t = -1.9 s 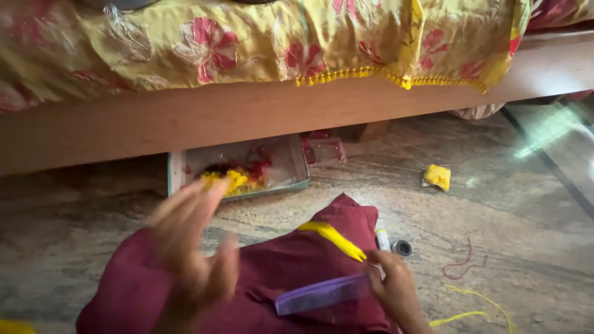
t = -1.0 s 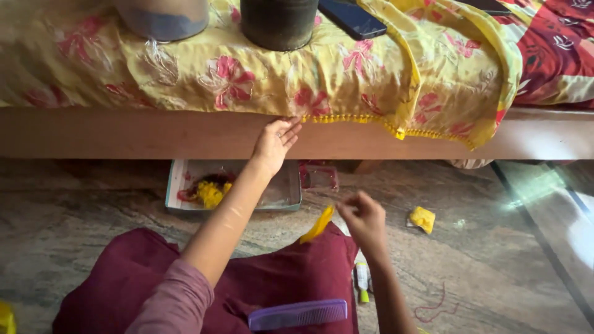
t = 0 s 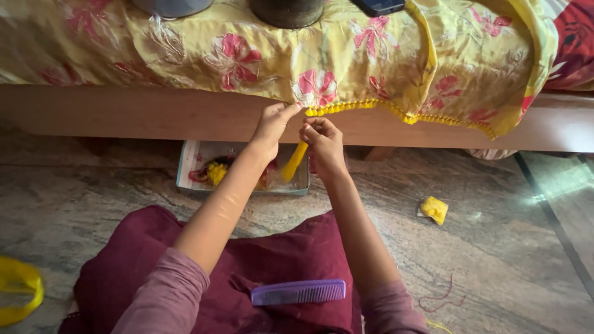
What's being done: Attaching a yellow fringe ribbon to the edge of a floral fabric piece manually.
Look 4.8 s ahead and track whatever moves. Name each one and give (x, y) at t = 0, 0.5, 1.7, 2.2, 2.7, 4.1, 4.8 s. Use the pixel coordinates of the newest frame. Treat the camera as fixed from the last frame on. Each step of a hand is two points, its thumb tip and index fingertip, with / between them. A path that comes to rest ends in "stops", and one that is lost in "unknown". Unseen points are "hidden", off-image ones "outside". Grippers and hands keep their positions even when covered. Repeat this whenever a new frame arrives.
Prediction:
yellow thread bundle: (294, 162) (308, 163) (303, 162) (309, 163) (311, 162) (311, 161) (304, 165)

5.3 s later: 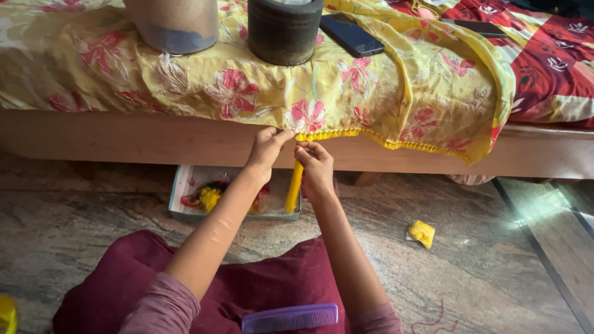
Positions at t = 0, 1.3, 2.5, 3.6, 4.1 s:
left hand: (291, 131)/(290, 138) (292, 132)/(294, 139) (294, 135)/(294, 139) (297, 134)/(303, 142) (297, 138)/(303, 140)
right hand: (297, 148)/(298, 144) (298, 147)/(298, 146) (300, 152)/(301, 148) (301, 153)/(305, 151) (315, 145)/(318, 138)

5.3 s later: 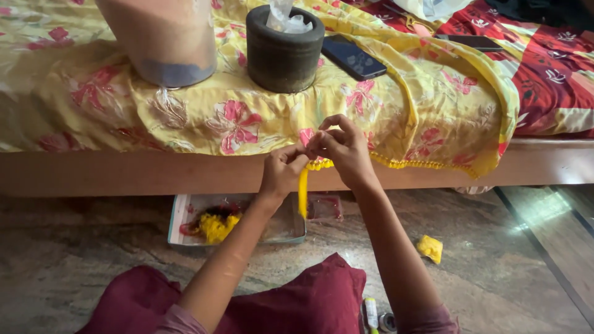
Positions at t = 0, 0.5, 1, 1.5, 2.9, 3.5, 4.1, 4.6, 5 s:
yellow thread bundle: (303, 191) (302, 194) (299, 186) (323, 133) (308, 226) (298, 209) (303, 200) (293, 188) (302, 196)
purple comb: (325, 330) (325, 330) (325, 330) (325, 330) (325, 330) (325, 330) (325, 330) (325, 330) outside
yellow floral fabric: (283, 111) (283, 113) (285, 113) (289, 114) (296, 118) (293, 114) stops
left hand: (305, 157)/(311, 158) (303, 157)/(311, 157) (296, 155)/(310, 157) (300, 157)/(315, 158) (302, 165)/(293, 160) (301, 169)/(292, 167) (295, 157)/(302, 161) (304, 162)/(309, 167) (303, 158)/(308, 163)
right hand: (320, 132)/(320, 130) (318, 130)/(318, 129) (330, 119)/(331, 116) (385, 49)/(388, 46) (323, 272)/(321, 274) (318, 165)/(304, 167) (304, 172)/(297, 172) (314, 232)/(318, 226) outside/(311, 332)

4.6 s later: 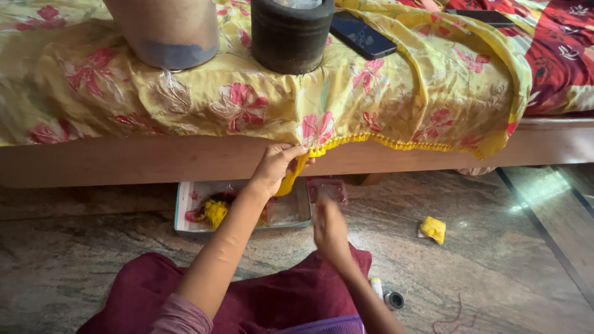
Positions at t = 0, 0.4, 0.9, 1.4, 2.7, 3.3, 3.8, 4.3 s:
yellow thread bundle: (291, 175) (302, 183) (289, 180) (301, 182) (292, 180) (291, 186) (303, 186) (294, 186)
purple comb: (323, 327) outside (362, 181) (354, 173) (353, 196) (304, 309) stops
right hand: (314, 220)/(318, 213) (315, 321)/(311, 316) (344, 170)/(330, 157) (344, 170)/(327, 161) (330, 182)/(320, 178) (319, 212)/(315, 206) (306, 154)/(297, 155) (304, 161)/(293, 160)

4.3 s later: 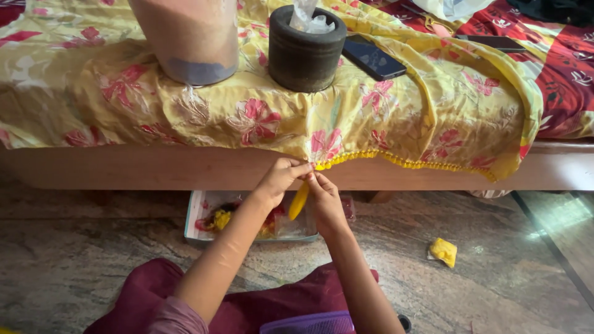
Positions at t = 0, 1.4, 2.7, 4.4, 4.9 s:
yellow thread bundle: (300, 199) (301, 194) hidden (296, 192) (294, 186)
left hand: (310, 165)/(314, 173) (309, 161)/(315, 168) (316, 165)/(315, 172) (306, 162)/(306, 161) (300, 160)/(300, 160)
right hand: (311, 174)/(300, 173) (309, 170)/(300, 166) (218, 99)/(217, 99) unknown

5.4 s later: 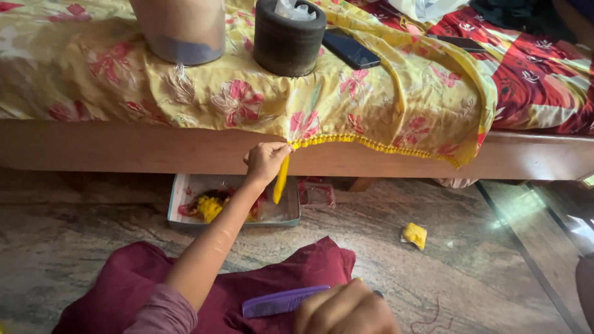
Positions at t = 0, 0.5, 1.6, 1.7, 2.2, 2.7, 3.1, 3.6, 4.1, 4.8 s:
thin silvery thread: hidden (420, 319) (313, 270) (319, 264) (342, 291) (346, 281) (342, 274) (338, 266) (344, 273) (353, 285)
left hand: (290, 147)/(289, 147) (288, 147)/(288, 147) (291, 147)/(287, 143) (289, 143)/(291, 149) (296, 146)/(301, 151) (301, 153)/(299, 153) (302, 149)/(302, 151) (299, 152)/(299, 146) (290, 135)/(297, 142) (299, 147)/(303, 148)
right hand: outside (415, 294)/(405, 289) (293, 146)/(287, 146) (292, 150)/(284, 150) (296, 157)/(289, 153) (308, 146)/(318, 137) (317, 152)/(323, 148) (300, 142)/(292, 143) (303, 150)/(295, 152) (301, 158)/(290, 157)

